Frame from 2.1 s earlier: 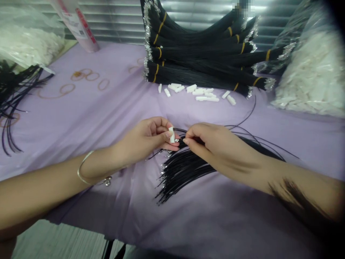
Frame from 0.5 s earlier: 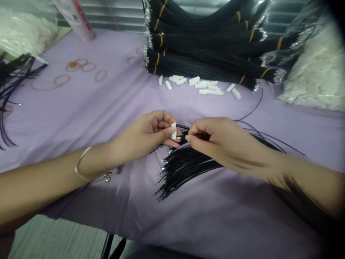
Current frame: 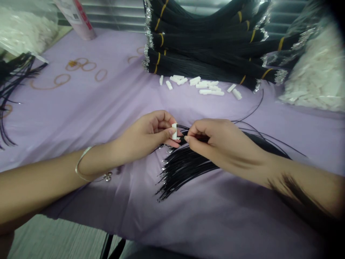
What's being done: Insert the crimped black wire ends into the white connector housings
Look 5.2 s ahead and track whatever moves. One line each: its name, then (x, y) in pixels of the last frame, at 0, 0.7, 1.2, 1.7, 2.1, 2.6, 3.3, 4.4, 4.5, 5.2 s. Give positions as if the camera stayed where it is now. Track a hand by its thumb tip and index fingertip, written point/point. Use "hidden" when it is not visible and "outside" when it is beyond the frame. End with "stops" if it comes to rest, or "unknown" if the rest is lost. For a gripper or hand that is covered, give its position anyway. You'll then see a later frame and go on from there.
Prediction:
right hand: (190, 139)/(193, 147) (190, 139)/(192, 148) (188, 138)/(189, 146) (187, 137)/(188, 147) (183, 136)/(184, 146) (185, 137)/(186, 146) stops

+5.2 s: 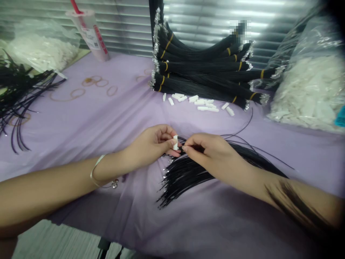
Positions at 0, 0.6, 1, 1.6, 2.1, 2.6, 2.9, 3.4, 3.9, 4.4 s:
white connector housing: (175, 142) (177, 144) (178, 146) (177, 145) (177, 143) (175, 141) (176, 141) (174, 134) (175, 133) (175, 136)
black crimped wire: (183, 138) (184, 139) (184, 141) (184, 139) (184, 139) (184, 137) (184, 136) (185, 130) stops
left hand: (179, 143)/(177, 140) (180, 151)/(182, 139) (181, 153)/(179, 141) (180, 151)/(179, 140) (181, 149)/(180, 141) (179, 147)/(180, 137) (180, 146)/(180, 136) (178, 139)/(177, 128) (178, 139)/(179, 127) (178, 141)/(181, 129)
right hand: (186, 147)/(187, 155) (187, 148)/(186, 154) (186, 148)/(188, 155) (188, 147)/(188, 153) (188, 146)/(189, 152) (189, 145)/(189, 150) (187, 144)/(189, 150) (189, 146)/(186, 145) (181, 154)/(180, 157) (189, 140)/(188, 144)

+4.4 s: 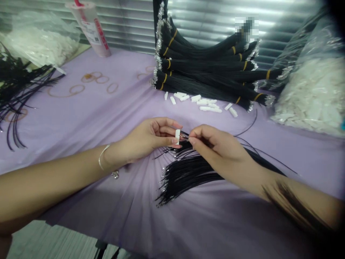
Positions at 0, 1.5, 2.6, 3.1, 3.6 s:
white connector housing: (177, 137) (179, 139) (179, 144) (177, 138) (176, 139)
black crimped wire: (185, 132) (187, 136) (185, 140) (185, 134) (187, 134)
left hand: (180, 142)/(183, 129) (183, 143)/(187, 135) (185, 142)/(186, 139) (182, 135)/(184, 133) (182, 136)/(185, 135)
right hand: (192, 141)/(190, 145) (192, 138)/(194, 145) (189, 139)/(187, 146) (188, 149)/(184, 149) (193, 141)/(193, 144)

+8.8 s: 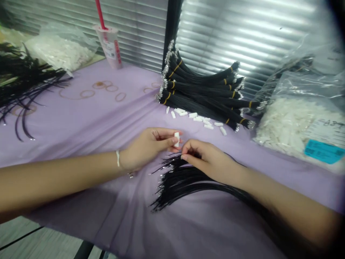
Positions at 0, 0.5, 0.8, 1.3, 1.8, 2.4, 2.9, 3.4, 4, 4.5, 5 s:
white connector housing: (177, 140) (176, 147) (175, 147) (175, 149) (176, 152) (176, 150) (174, 147) (175, 149) (175, 149) (175, 150) (173, 145)
black crimped wire: (181, 155) (182, 153) (186, 149) (182, 156) (180, 157) (181, 154) (182, 152) (180, 153) (182, 154) (181, 154) (180, 152)
left hand: (181, 141)/(184, 136) (181, 148)/(181, 147) (180, 147)/(181, 147) (180, 150)/(180, 149) (182, 152)/(182, 151) (182, 151)/(180, 150) (179, 148)/(177, 147) (181, 148)/(180, 149) (180, 149)/(181, 149) (181, 151)/(181, 151) (178, 145)/(177, 145)
right hand: (184, 157)/(184, 159) (186, 155)/(187, 158) (190, 152)/(188, 154) (186, 158)/(186, 162) (184, 159)/(184, 164) (184, 155)/(183, 160) (187, 160)/(184, 160) (181, 168)/(178, 169) (187, 156)/(187, 159) (185, 157)/(186, 161) (183, 165)/(183, 169)

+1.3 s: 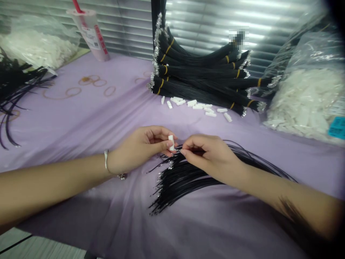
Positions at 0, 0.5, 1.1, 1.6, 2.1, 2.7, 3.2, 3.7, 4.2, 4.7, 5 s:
left hand: (176, 144)/(177, 142) (179, 146)/(179, 145) (179, 144)/(177, 143) (175, 141)/(174, 140) (177, 142)/(177, 142) (176, 143)/(177, 142) (178, 144)/(178, 144) (173, 139)/(173, 138) (177, 145)/(179, 145) (177, 146)/(181, 147) (178, 146)/(181, 148)
right hand: (184, 152)/(185, 156) (182, 153)/(183, 158) (181, 149)/(182, 154) (185, 155)/(182, 155) (179, 163)/(177, 165) (186, 150)/(186, 153) (183, 151)/(184, 155) (181, 160)/(182, 164) (186, 145)/(186, 151) (188, 145)/(190, 154) (188, 146)/(189, 154)

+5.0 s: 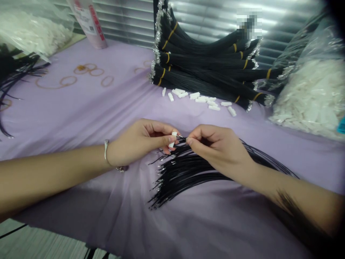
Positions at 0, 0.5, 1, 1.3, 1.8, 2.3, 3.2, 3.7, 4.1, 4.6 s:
white connector housing: (172, 140) (174, 142) (173, 143) (174, 146) (179, 138) (176, 132) (173, 135) (166, 135) stops
black crimped wire: (184, 138) (183, 139) (182, 140) (181, 142) (187, 134) (182, 139) (179, 140) (179, 132) stops
black crimped wire: hidden hidden hidden hidden hidden hidden (177, 164) (190, 145) (188, 145) (187, 144)
left hand: (179, 140)/(183, 142) (180, 144)/(184, 144) (181, 145)/(184, 145) (181, 148)/(183, 149) (178, 147)/(190, 131) (179, 135)/(173, 136) (176, 139)/(179, 137) (172, 134)/(170, 132) stops
right hand: (190, 140)/(191, 149) (189, 142)/(188, 149) (188, 143)/(185, 149) (186, 143)/(184, 150) (190, 134)/(187, 136) (182, 168)/(181, 172) (183, 162)/(181, 165) (199, 147)/(202, 155) (196, 147)/(196, 155) (195, 147)/(195, 153)

